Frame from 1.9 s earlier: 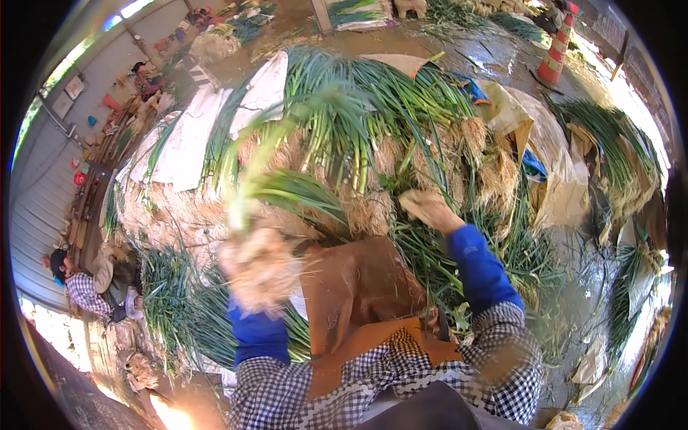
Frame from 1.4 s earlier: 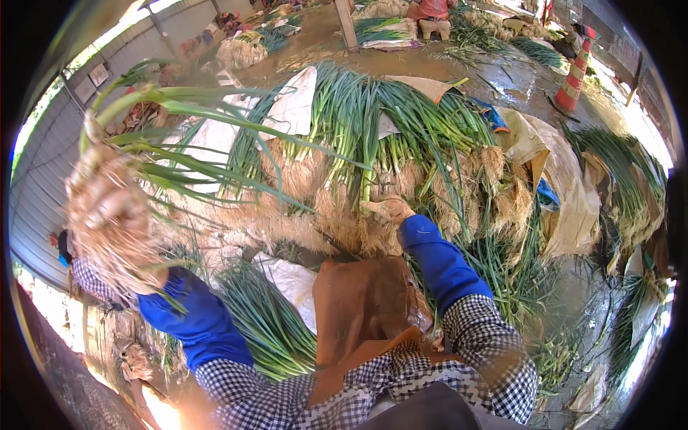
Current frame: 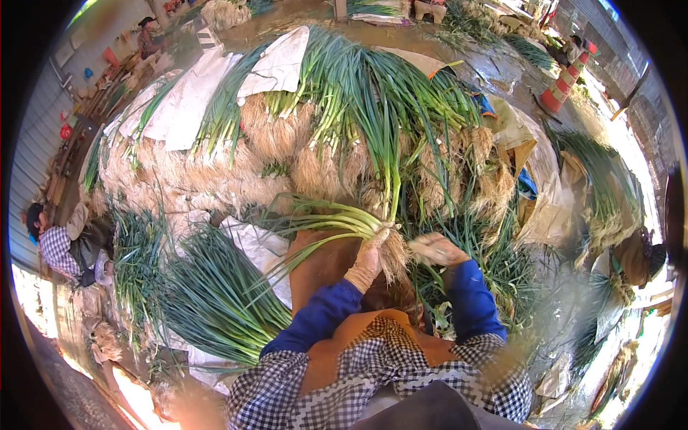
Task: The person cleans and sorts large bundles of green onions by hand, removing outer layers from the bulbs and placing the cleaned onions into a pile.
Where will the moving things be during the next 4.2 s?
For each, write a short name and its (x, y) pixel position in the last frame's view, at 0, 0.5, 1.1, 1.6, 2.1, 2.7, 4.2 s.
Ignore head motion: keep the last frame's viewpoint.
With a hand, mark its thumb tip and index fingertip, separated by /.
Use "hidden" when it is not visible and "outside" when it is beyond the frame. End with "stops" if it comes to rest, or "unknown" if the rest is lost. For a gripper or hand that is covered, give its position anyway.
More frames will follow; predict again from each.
large bunch of green onions: (346, 223) (369, 216) (346, 220) (345, 215) (354, 218) (344, 217) (362, 210)
left hand: (381, 231)/(387, 224) (401, 235)/(403, 226) (395, 234)/(397, 226) (400, 238)/(400, 229) (383, 228)/(391, 219) (373, 228)/(380, 223) (363, 232)/(376, 226)
right hand: (412, 246)/(413, 253) (401, 173)/(410, 169) (442, 231)/(449, 230) (393, 202)/(396, 204) (458, 255)/(464, 253) (455, 267)/(453, 264) (377, 189)/(384, 196)

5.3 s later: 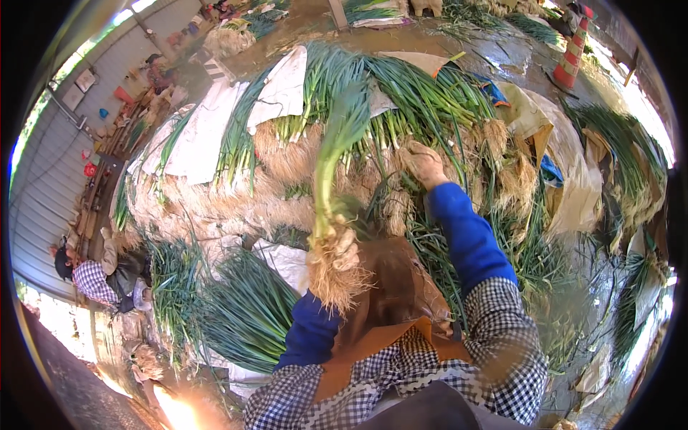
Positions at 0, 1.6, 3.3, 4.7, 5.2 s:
large bunch of green onions: (326, 188) (376, 226) (323, 192) (348, 218) (335, 211)
left hand: (321, 249)/(343, 222) (401, 259)/(408, 254) (289, 221)/(324, 210) (354, 275)/(376, 263) (339, 243)/(362, 233)
right hand: (400, 158)/(400, 153) (403, 201)/(416, 195) (490, 259)/(492, 250) (348, 202)/(341, 210) (484, 257)/(482, 260)

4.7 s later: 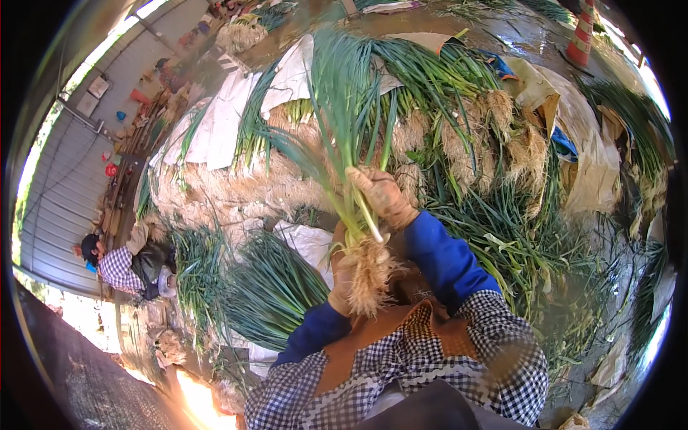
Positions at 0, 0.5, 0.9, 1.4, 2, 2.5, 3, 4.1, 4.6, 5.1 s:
large bunch of green onions: (353, 188) (342, 183) (334, 141) (286, 164) (287, 169) (304, 167) (313, 166) (215, 198) (120, 268) (316, 307)
left hand: (360, 243)/(383, 233) (346, 214)/(367, 203) (285, 178)/(314, 152) (216, 186)/(239, 160) (211, 202)/(234, 166) (226, 203)/(255, 166) (245, 196)/(269, 166) (106, 203)/(121, 176) (135, 269)/(131, 260) (361, 319)/(362, 318)
right hand: (352, 173)/(347, 182) (494, 228)/(492, 232) (353, 207)/(337, 201) (320, 204)/(316, 186) (322, 202)/(314, 204) (346, 208)/(338, 223) (448, 223)/(441, 220) (324, 261)/(317, 258) (407, 214)/(402, 211) (471, 226)/(472, 229)

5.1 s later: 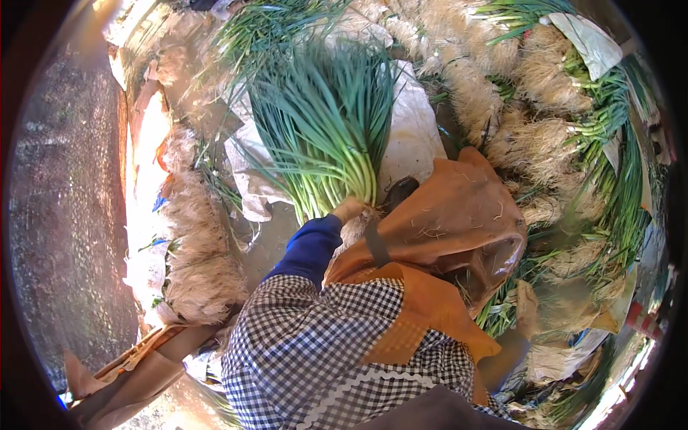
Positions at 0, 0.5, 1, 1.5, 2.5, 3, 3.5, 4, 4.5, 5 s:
small bunch of green onions: hidden hidden hidden hidden hidden hidden (579, 200) (559, 216) (566, 214) (556, 207)
left hand: (367, 208)/(368, 207) (360, 213)/(357, 201) (334, 184)/(330, 183) (375, 147)/(374, 145) (464, 189)/(468, 179) (482, 308)/(485, 306) (541, 230)/(542, 237) (523, 256)/(525, 254) (523, 256)/(523, 265) (519, 246)/(521, 245)
right hand: (522, 284)/(517, 283) (515, 280)/(511, 281) (510, 288)/(505, 291) (507, 292)/(503, 293) (507, 298)/(504, 296) (588, 251)/(584, 248) (565, 229)/(560, 220) (534, 256)/(528, 265) (553, 239)/(536, 228) (512, 325)/(509, 325)

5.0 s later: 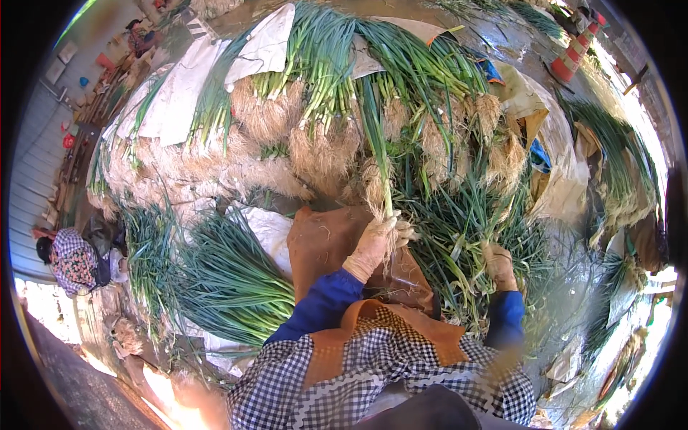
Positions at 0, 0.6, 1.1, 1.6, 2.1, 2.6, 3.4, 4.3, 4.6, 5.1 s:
small bunch of green onions: (380, 161) (391, 176) (395, 167) (370, 155) (403, 169) (404, 182) (388, 156) (414, 177) (415, 176) (405, 174)
left hand: (391, 218)/(398, 212) (388, 217)/(401, 223) (398, 211)/(407, 213) (385, 214)/(394, 211) (416, 245)/(417, 241) (424, 242)/(419, 234) (413, 222)/(415, 212) (427, 224)/(438, 218) (425, 232)/(429, 228) (416, 229)/(420, 222)
right hand: (480, 248)/(480, 250) (408, 207)/(410, 218) (403, 219)/(411, 214) (442, 265)/(446, 263) (403, 199)/(406, 203) (470, 229)/(471, 235) (483, 154)/(485, 150) (436, 227)/(438, 220) (431, 182)/(436, 180) (455, 222)/(458, 218)

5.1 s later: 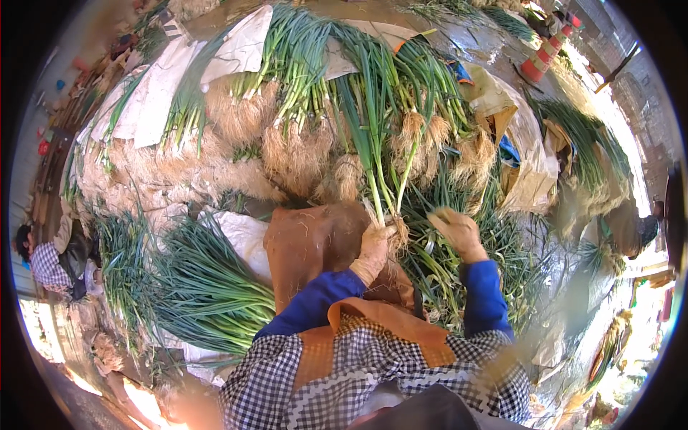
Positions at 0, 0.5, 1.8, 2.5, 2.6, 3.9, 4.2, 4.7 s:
small bunch of green onions: (382, 172) (382, 171) (373, 175) (382, 175) (382, 175) (377, 168) (384, 178) (364, 158)
left hand: (394, 225)/(397, 218) (400, 228)/(401, 220) (377, 223)/(384, 219) (389, 222)/(397, 221) (390, 223)/(396, 223) (395, 228)/(399, 228) (387, 227)/(394, 222) (366, 210)/(373, 208)
right hand: (433, 217)/(435, 213) (408, 218)/(409, 227) (434, 226)/(436, 225) (415, 220)/(421, 216) (407, 215)/(411, 214) (398, 199)/(404, 211) (431, 244)/(430, 251) (425, 241)/(421, 249)

